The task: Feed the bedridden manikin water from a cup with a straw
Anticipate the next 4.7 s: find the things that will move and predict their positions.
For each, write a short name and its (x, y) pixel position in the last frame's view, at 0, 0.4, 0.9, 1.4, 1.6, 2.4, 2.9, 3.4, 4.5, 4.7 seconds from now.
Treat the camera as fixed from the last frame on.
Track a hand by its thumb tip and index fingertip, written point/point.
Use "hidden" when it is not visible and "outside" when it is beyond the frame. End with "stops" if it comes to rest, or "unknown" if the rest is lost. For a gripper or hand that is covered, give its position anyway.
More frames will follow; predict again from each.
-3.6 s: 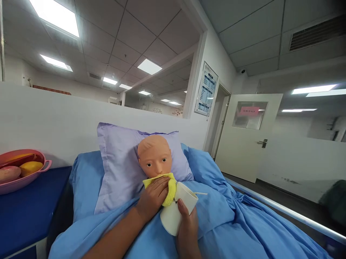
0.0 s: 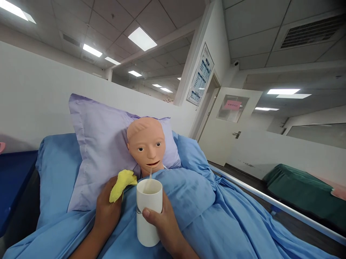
right hand: (142, 209)/(143, 192) (146, 205)/(145, 193) (144, 207)/(144, 193) (142, 208)/(143, 193) (143, 209)/(143, 191) (145, 209)/(145, 191) (146, 207)/(145, 190) (150, 203)/(148, 191) stops

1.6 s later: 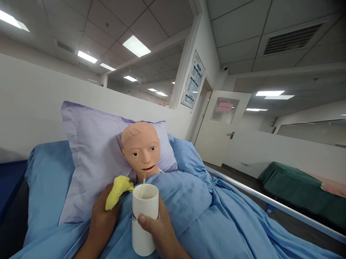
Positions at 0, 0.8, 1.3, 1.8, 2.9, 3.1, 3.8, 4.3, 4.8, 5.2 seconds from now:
white cup with straw: (144, 219) (146, 219) (146, 218) (148, 217) (147, 218) (146, 217) (168, 209) (165, 210) (165, 210) (165, 213)
yellow cloth: (118, 190) (118, 190) (119, 190) (119, 191) (119, 190) (118, 190) (158, 170) (148, 187) (151, 181) (161, 176)
left hand: (120, 193)/(121, 183) (121, 192)/(122, 184) (121, 192)/(122, 183) (121, 191)/(122, 182) (120, 193)/(121, 185) (121, 193)/(122, 184) (159, 179)/(167, 175) (153, 193)/(158, 192) (154, 189)/(162, 185) (162, 176)/(170, 173)
right hand: (137, 216)/(139, 197) (139, 216)/(140, 197) (140, 213)/(141, 196) (145, 209)/(143, 197) (144, 210)/(142, 197) (143, 210)/(142, 197) (171, 200)/(168, 187) (168, 202)/(165, 188) stops

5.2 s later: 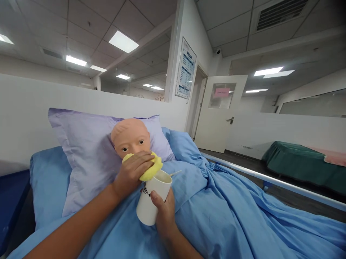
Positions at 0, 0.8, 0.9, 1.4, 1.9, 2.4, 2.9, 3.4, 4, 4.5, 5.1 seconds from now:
white cup with straw: (154, 199) (141, 198) (139, 198) (149, 195) (149, 196) (147, 200) (148, 199) (144, 202) (147, 201) (156, 198) (158, 197)
yellow cloth: (148, 166) (115, 180) (118, 181) (118, 181) (118, 181) (118, 181) (118, 181) (118, 180) (116, 179) (140, 170) (142, 178)
left hand: (149, 167)/(156, 162) (118, 182)/(117, 177) (119, 183)/(120, 177) (120, 182)/(120, 176) (119, 183)/(120, 177) (119, 183)/(119, 177) (120, 183)/(120, 176) (120, 183)/(120, 177) (120, 180)/(115, 175) (140, 175)/(141, 167) (143, 182)/(149, 175)

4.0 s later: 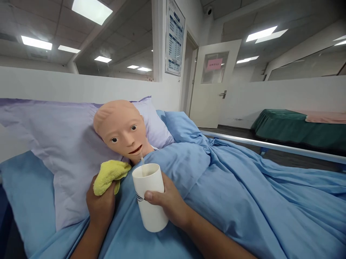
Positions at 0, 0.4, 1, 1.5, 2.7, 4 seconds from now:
white cup with straw: (150, 197) (160, 190) (162, 188) (162, 187) (106, 207) outside
yellow cloth: (110, 175) (138, 162) (142, 172) (140, 167) hidden outside
left hand: (115, 176)/(109, 171) (138, 167)/(136, 158) (143, 174)/(149, 165) (144, 174)/(151, 164) unknown
right hand: (142, 195)/(142, 178) (153, 189)/(156, 170) (156, 183)/(158, 167) (156, 181)/(157, 166) (101, 200)/(114, 182) outside

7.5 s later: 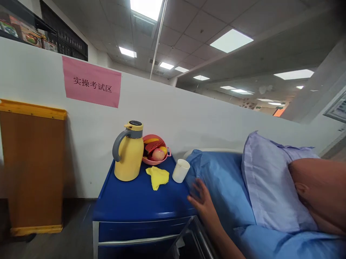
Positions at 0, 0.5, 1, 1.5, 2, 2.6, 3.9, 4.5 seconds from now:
white cup with straw: (181, 170) (181, 171) (191, 201) (215, 253) outside outside outside outside
yellow thermos jug: (129, 153) (129, 153) (129, 153) (133, 155) (118, 171) outside outside outside
right hand: (189, 204)/(192, 187) (174, 169)/(184, 164) (185, 196)/(190, 186) (219, 241)/(207, 214) outside/(229, 252) unknown

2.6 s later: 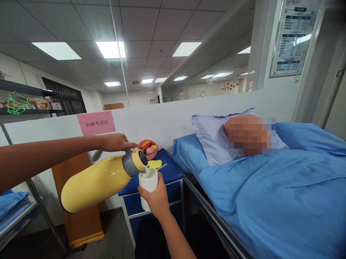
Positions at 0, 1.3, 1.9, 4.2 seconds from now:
white cup with straw: (148, 189) (151, 190) (154, 192) (216, 191)
yellow thermos jug: (101, 181) (107, 178) (112, 177) (143, 155)
left hand: (137, 145)/(124, 153) (151, 157)/(136, 159) (155, 158)/(140, 160) unknown
right hand: (140, 188)/(148, 175) (143, 190)/(151, 177) (146, 191)/(154, 178) (207, 187)/(210, 175)

